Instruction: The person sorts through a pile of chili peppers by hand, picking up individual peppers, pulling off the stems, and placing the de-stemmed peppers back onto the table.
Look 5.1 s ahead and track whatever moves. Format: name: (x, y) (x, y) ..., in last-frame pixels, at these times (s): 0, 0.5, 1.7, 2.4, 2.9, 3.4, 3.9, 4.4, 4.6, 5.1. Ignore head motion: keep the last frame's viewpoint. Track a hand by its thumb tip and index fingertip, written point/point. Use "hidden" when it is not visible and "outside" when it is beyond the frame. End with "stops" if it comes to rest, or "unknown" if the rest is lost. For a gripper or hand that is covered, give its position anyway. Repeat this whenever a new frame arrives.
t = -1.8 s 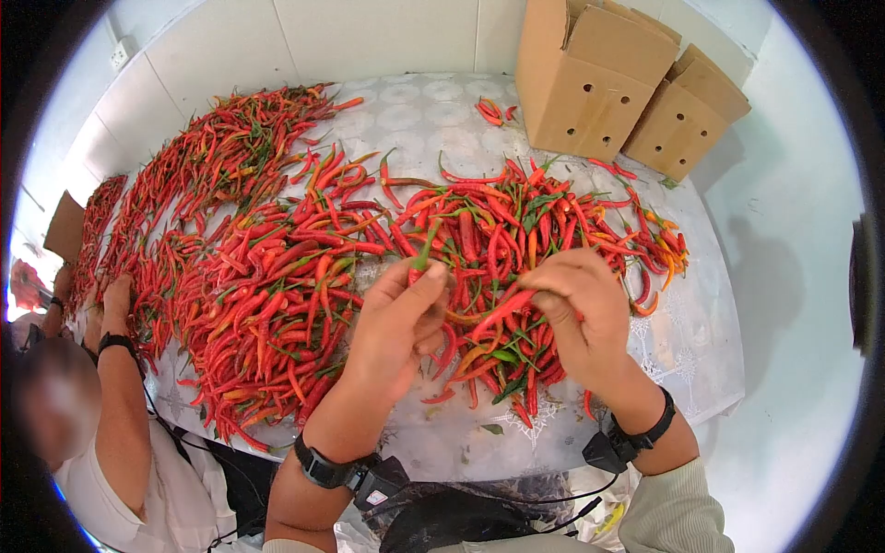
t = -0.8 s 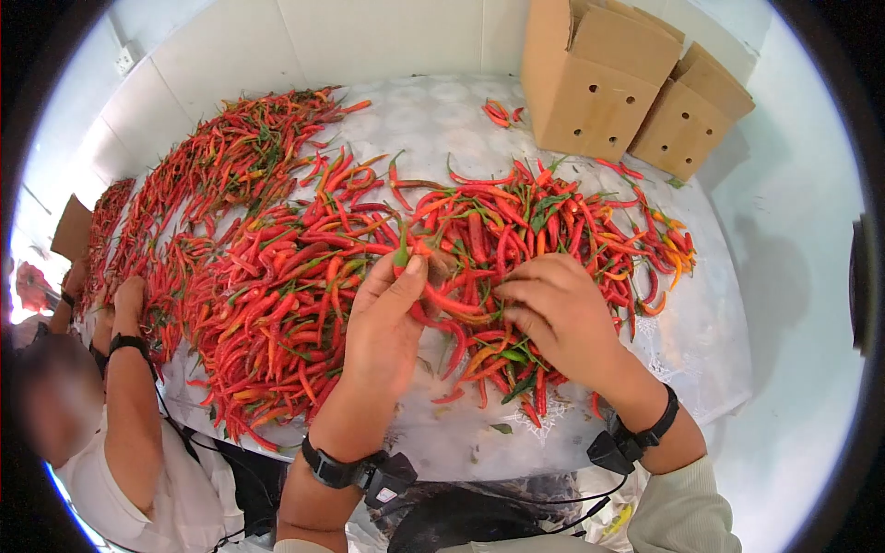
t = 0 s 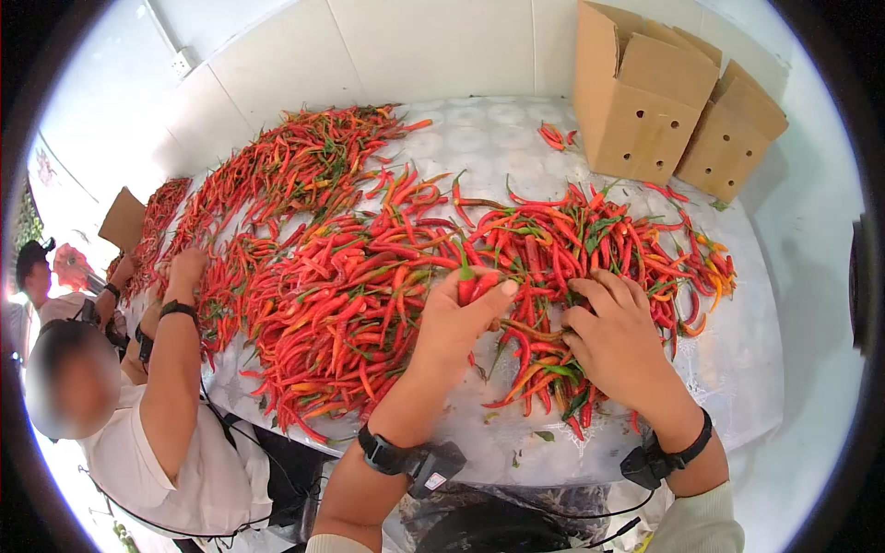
bunch of red chili peppers: (474, 288) (495, 295) (473, 295) (502, 313) (506, 319) (487, 312) (488, 302) (480, 296) (488, 299) (508, 307)
curved red chili pepper: hidden hidden (547, 322) (530, 356) (515, 359) hidden hidden hidden hidden hidden
long red chili pepper: hidden hidden hidden hidden hidden hidden hidden (586, 326) (586, 326) (572, 366)
left hand: (505, 281)/(497, 278) (518, 285)/(520, 283) (504, 281)/(505, 292) (550, 322)/(553, 309) (548, 325)/(553, 312) (510, 279)/(519, 311) (523, 290)/(513, 320) (503, 286)/(506, 298) (507, 288)/(515, 298) (532, 301)/(551, 309)
right hand: (574, 339)/(572, 320) (569, 330)/(575, 317) (582, 315)/(582, 301) (581, 321)/(585, 304) (568, 334)/(568, 317) unknown

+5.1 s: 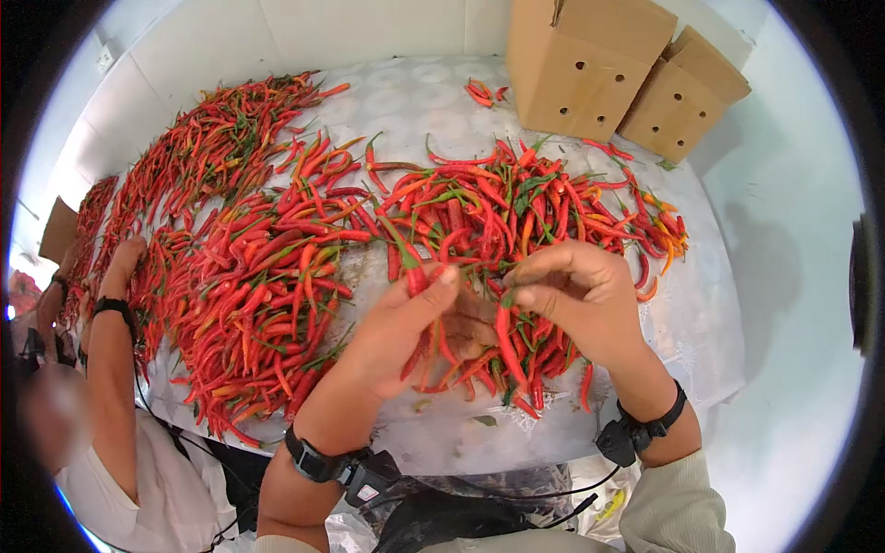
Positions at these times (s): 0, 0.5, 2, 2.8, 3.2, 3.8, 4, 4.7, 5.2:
bunch of red chili peppers: (423, 283) (433, 290) (417, 283) (412, 285) (440, 296) (407, 278) (403, 279) (444, 304) (406, 278)
long red chili pepper: (507, 346) (453, 349) hidden hidden hidden hidden hidden hidden hidden
stemless red chili pepper: hidden hidden hidden (536, 269) (492, 289) (418, 264) (415, 267) (467, 304) (399, 273)
left hand: (450, 275)/(476, 282) (466, 299)/(469, 281) (443, 282)/(451, 262) (450, 281)/(455, 267) (488, 313)/(490, 284) (430, 270)/(437, 262) (432, 272)/(437, 264) (494, 320)/(490, 301) (439, 276)/(437, 276)
right hand: (523, 295)/(519, 279) (528, 283)/(536, 260) (531, 302)/(535, 281) (537, 291)/(538, 261) (502, 308)/(505, 291) (525, 324)/(540, 308) (527, 294)/(539, 285) (524, 287)/(516, 274) (531, 333)/(515, 325)

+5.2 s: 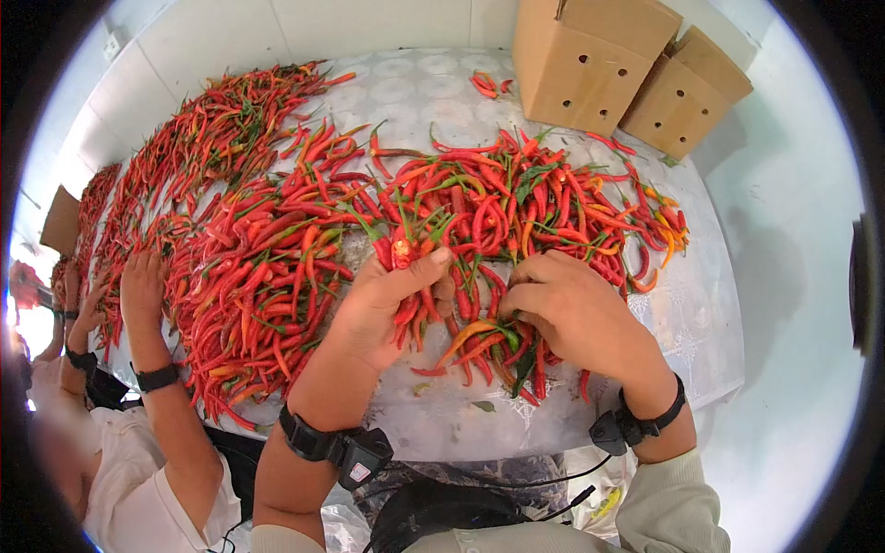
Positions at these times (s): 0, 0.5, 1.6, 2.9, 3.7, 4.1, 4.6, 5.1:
bunch of red chili peppers: (408, 257) (446, 280) (448, 280) (424, 263) (433, 265) (438, 274) (440, 273) (260, 181)
stemless red chili pepper: (401, 252) (447, 286) (448, 291) (412, 265) (428, 269) (433, 280) (443, 282) hidden
left hand: (440, 255)/(439, 256) (488, 293)/(492, 265) (485, 301)/(488, 268) (452, 282)/(453, 259) (465, 276)/(466, 261) (472, 288)/(479, 266) (473, 291)/(471, 253) (265, 196)/(255, 156)
right hand: (531, 318)/(515, 309) (512, 287)/(519, 256) (508, 289)/(516, 272) (610, 170)/(618, 162) (518, 318)/(512, 294) (508, 308)/(509, 284) (495, 335)/(506, 293) (504, 336)/(494, 312)

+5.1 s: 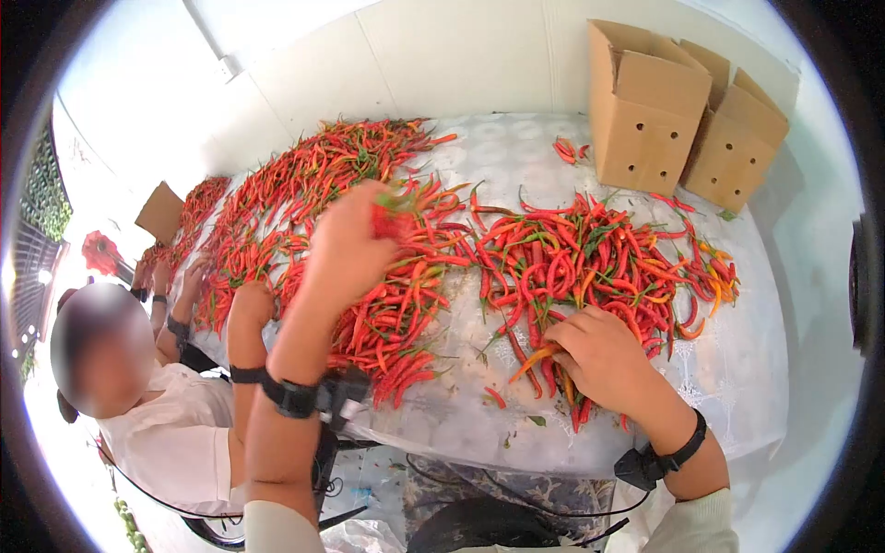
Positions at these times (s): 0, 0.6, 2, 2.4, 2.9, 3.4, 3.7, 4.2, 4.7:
orange chili pepper: (534, 361) (540, 343) (566, 268) hidden hidden hidden hidden hidden hidden
short red chili pepper: hidden hidden hidden hidden hidden (610, 284) (596, 266) (500, 290) (501, 288)
left hand: (391, 232)/(386, 203) (324, 267)/(329, 221) (551, 302)/(533, 269) (541, 297)/(516, 259) (530, 292)/(513, 259) (553, 309)/(548, 300) (555, 306)/(551, 297) (501, 264)/(513, 267) (522, 282)/(511, 270)
right hand: (560, 360)/(554, 339) (565, 351)/(560, 328) (590, 300)/(597, 272) unknown

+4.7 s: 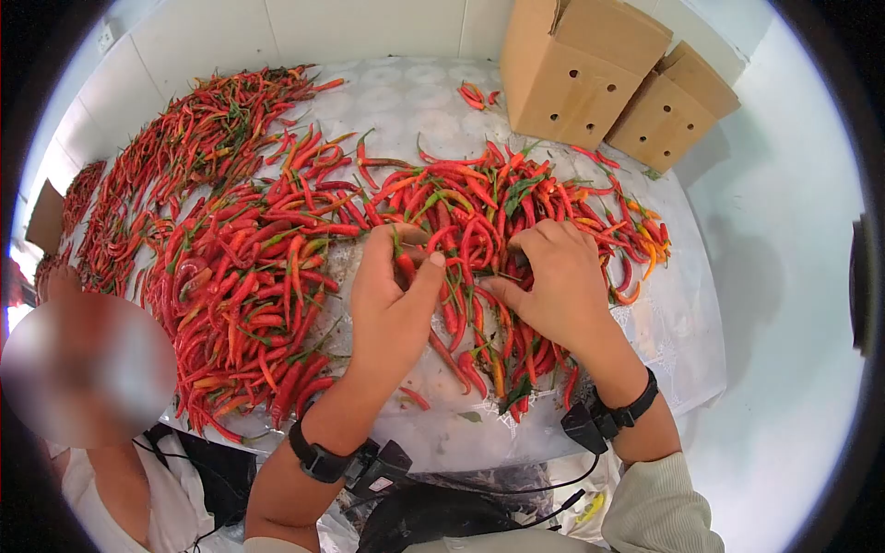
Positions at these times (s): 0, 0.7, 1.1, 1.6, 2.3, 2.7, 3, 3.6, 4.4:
red chili pepper with yellow top: hidden (524, 245) (494, 264) (428, 222) (464, 249) (441, 232) (390, 218) (383, 223) (458, 260)
left hand: (435, 256)/(419, 240) (473, 279)/(457, 252) (479, 283)/(469, 258) (425, 242)/(416, 233) (461, 272)/(458, 254) (449, 258)/(447, 241) (407, 239)/(415, 239) (399, 236)/(408, 236) (473, 275)/(468, 266)
right hand: (507, 279)/(523, 253) (540, 246)/(539, 226) (512, 267)/(508, 243) (477, 260)/(479, 240) (499, 294)/(506, 262) (533, 252)/(555, 229) (558, 240)/(577, 230) (573, 235)/(571, 230) (525, 264)/(517, 250)

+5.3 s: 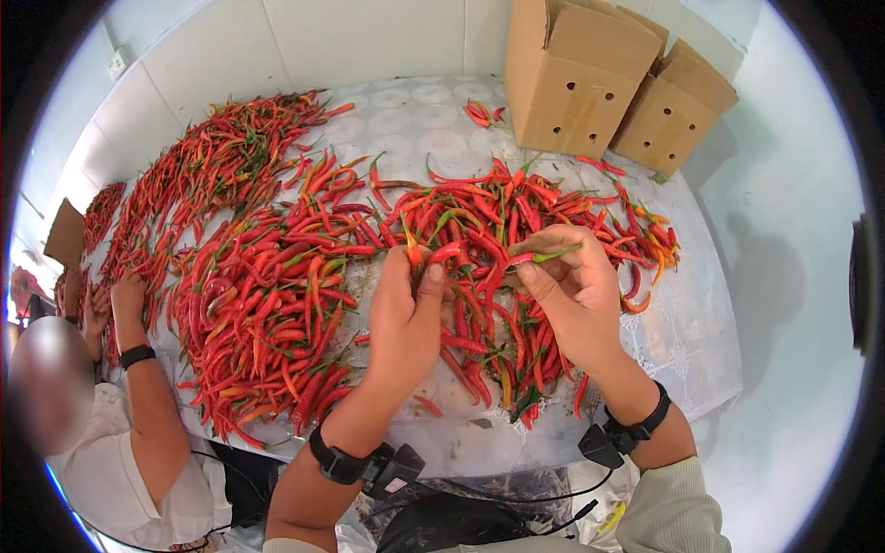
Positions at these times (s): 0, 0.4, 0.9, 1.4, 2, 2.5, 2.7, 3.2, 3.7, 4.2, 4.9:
red chili pepper with yellow top: (415, 259) (448, 276) (511, 289) hidden hidden hidden hidden hidden hidden hidden hidden
thin red chili pepper with green stem: (501, 272) (484, 309) hidden hidden hidden hidden hidden hidden hidden hidden hidden
yellow-green chili pepper: hidden hidden hidden hidden hidden hidden hidden hidden hidden (443, 192) (462, 283)
left hand: (436, 265)/(430, 266) (465, 281)/(461, 269) (505, 322)/(499, 285) (433, 273)/(420, 253) (412, 266)/(401, 246) (450, 280)/(438, 259) (458, 285)/(453, 272) (394, 255)/(391, 244) (378, 253)/(375, 244) (375, 250)/(376, 240) (458, 283)/(459, 266)
right hand: (526, 267)/(537, 236) (511, 284)/(511, 260) (502, 305)/(503, 276) unknown

